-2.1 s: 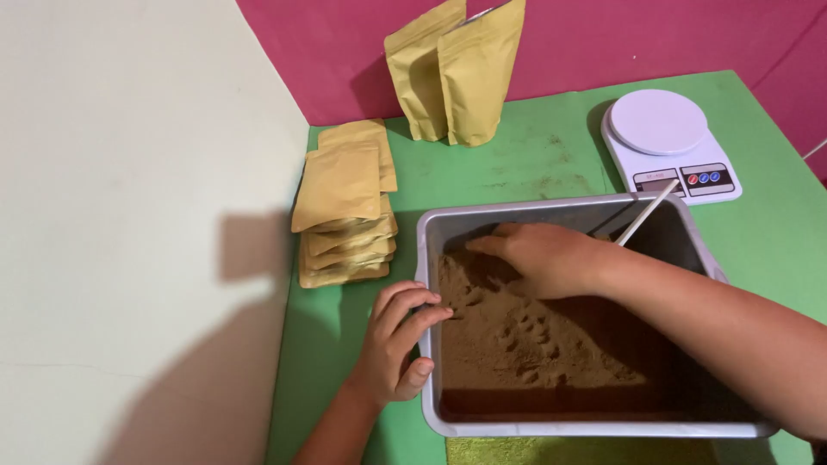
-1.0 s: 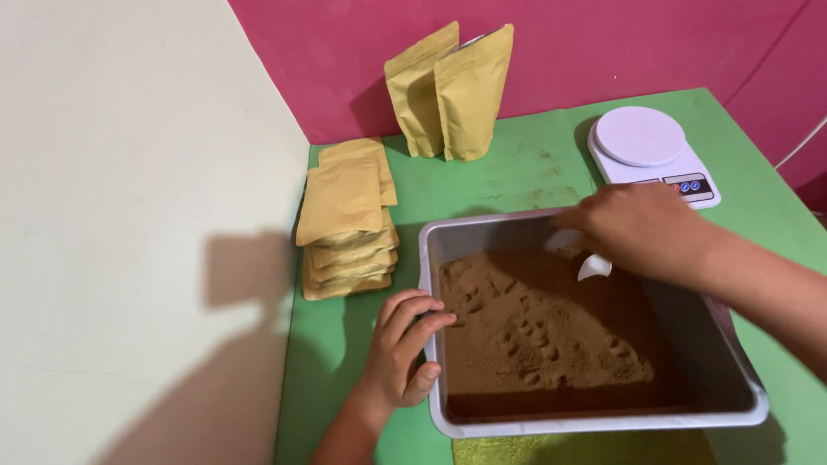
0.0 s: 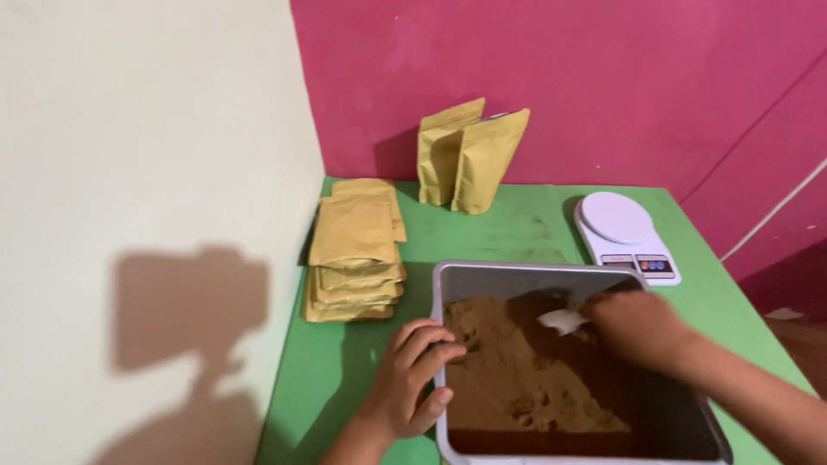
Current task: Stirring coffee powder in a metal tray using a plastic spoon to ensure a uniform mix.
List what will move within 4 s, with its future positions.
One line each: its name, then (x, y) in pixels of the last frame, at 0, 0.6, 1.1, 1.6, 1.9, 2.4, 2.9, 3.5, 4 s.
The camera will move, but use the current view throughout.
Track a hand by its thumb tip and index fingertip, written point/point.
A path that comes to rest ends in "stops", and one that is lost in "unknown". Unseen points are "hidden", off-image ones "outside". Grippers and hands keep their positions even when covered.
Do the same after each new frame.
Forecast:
white plastic spoon: (571, 319) (588, 360) (623, 379) (618, 393) (608, 360) (498, 338) (472, 308) (476, 316) (481, 318)
left hand: (447, 386)/(463, 353) (445, 386)/(463, 351) (445, 387)/(461, 353) (445, 386)/(461, 352) (444, 387)/(461, 353) (445, 387)/(462, 353) (445, 397)/(461, 352) outside outside
right hand: (595, 326)/(595, 324) (600, 363)/(589, 365) (642, 374)/(649, 380) (641, 372)/(654, 384) (630, 349)/(640, 357) (506, 332)/(499, 339) (487, 304)/(494, 307) (490, 309)/(471, 314) (495, 310)/(475, 318)

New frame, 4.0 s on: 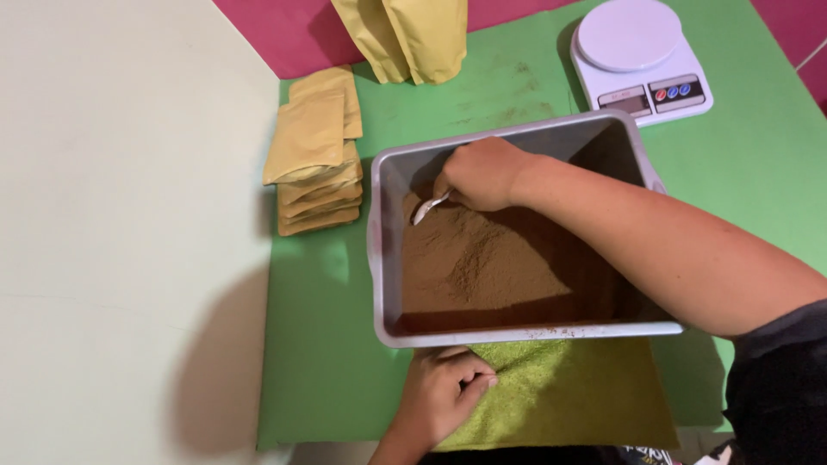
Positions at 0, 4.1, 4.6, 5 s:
left hand: (495, 374)/(492, 380) (288, 176)/(285, 179) (220, 139)/(234, 148) (260, 212)/(263, 199)
right hand: (454, 192)/(438, 204) outside (632, 139)/(623, 103) (491, 180)/(495, 183)

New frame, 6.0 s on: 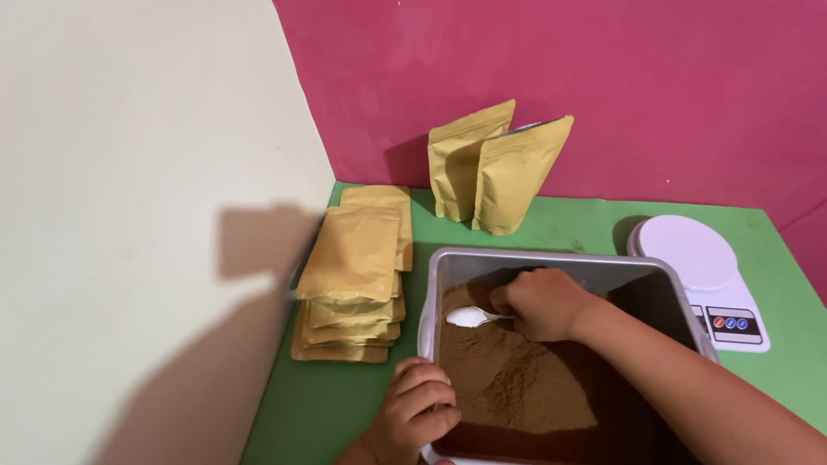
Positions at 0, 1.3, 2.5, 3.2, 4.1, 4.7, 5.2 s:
white plastic spoon: (485, 316) (489, 290) stops
left hand: outside/(454, 419) outside/(451, 400) outside/(452, 397) outside/(452, 399) (439, 412)/(443, 407) (445, 461)/(450, 405) (443, 464)/(451, 401)
right hand: (509, 321)/(517, 316) (498, 327)/(483, 329) (506, 388)/(497, 378) (492, 355)/(504, 361) (499, 396)/(503, 397) (490, 359)/(500, 355) (486, 335)/(490, 337)

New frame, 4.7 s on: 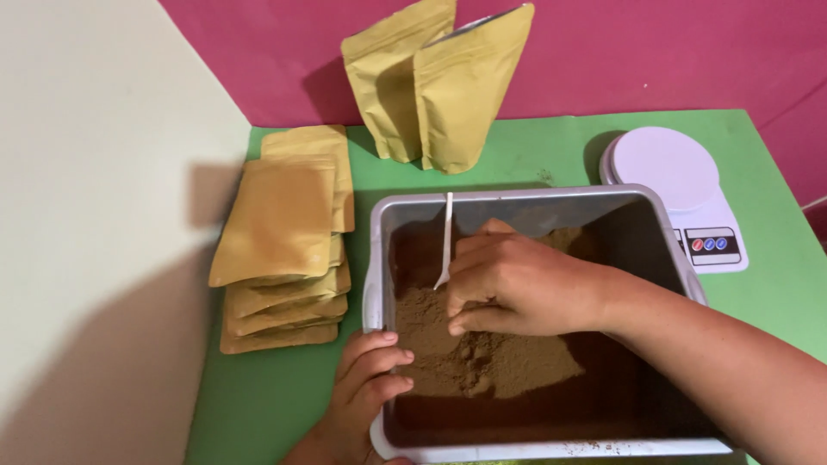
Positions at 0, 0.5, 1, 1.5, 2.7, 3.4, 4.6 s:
white plastic spoon: (447, 245) (447, 245) (447, 245) (445, 248) (454, 218) (429, 259) (470, 261)
left hand: outside/(409, 390) outside/(409, 387) outside/(410, 385) outside/(411, 387) outside/(414, 388) (407, 442)/(416, 380) outside/(404, 371)
right hand: (449, 337)/(461, 329) (440, 313)/(447, 311) (445, 287)/(452, 288) (455, 261)/(431, 238) (458, 232)/(468, 225) (425, 256)/(424, 249) (468, 245)/(471, 242)

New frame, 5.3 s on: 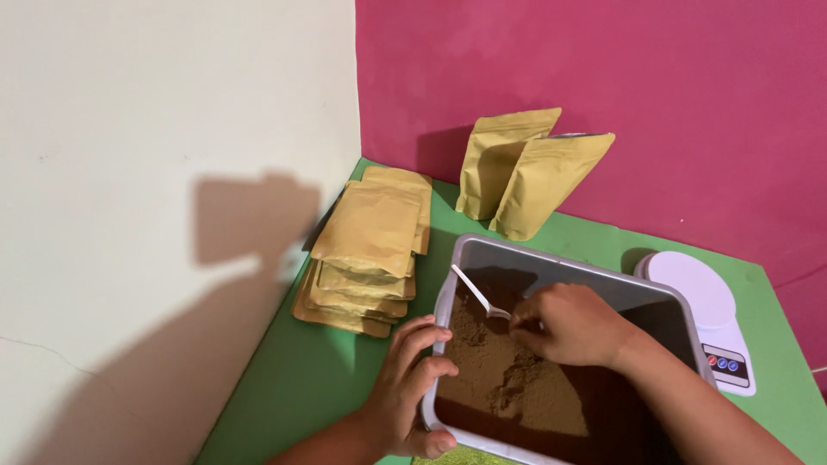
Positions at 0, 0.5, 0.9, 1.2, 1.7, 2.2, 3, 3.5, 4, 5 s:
white plastic spoon: (482, 297) (482, 297) (482, 297) (482, 297) (482, 297) (484, 300) (476, 336) (502, 317) (545, 304) (507, 287)
gray tray of coffee powder: (571, 358) (571, 356) (568, 356) (564, 354) (566, 356) (573, 361) (586, 368) stops
right hand: (517, 335)/(513, 337) (508, 340)/(500, 342) (494, 339)/(492, 336) (493, 366)/(480, 368) (480, 371)/(483, 353) (492, 304)/(489, 300) (472, 338)/(472, 336) (492, 330)/(499, 322) (531, 319)/(529, 311) (500, 284)/(503, 291)

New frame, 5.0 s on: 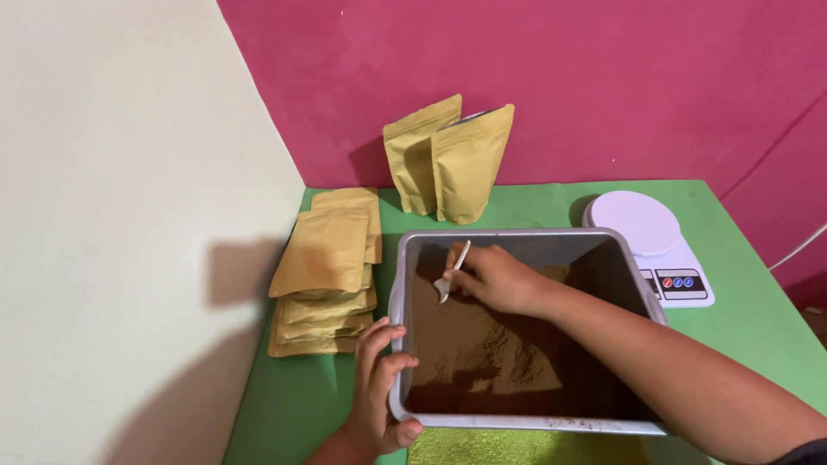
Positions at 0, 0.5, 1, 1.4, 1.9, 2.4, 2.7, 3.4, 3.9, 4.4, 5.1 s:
white plastic spoon: (452, 273) (449, 282) (463, 292) (475, 275) (444, 276) (444, 295) (441, 294) (490, 288) (530, 259) (550, 296) (582, 355)
left hand: (413, 422)/(416, 364) (416, 425)/(418, 365) (416, 426)/(419, 365) (416, 426)/(419, 366) (417, 427)/(420, 366) (414, 426)/(418, 366) (418, 424)/(421, 365) (408, 383)/(416, 367) (412, 418)/(418, 363) (411, 425)/(418, 365) (410, 427)/(416, 365)
right hand: (449, 271)/(455, 276) (442, 289)/(450, 293) (461, 293)/(462, 303) (476, 274)/(473, 282) (446, 283)/(442, 288) (445, 305)/(442, 294) (439, 306)/(436, 301) (500, 290)/(491, 290) (530, 258)/(542, 255) (591, 286)/(580, 284) (587, 368)/(587, 371)

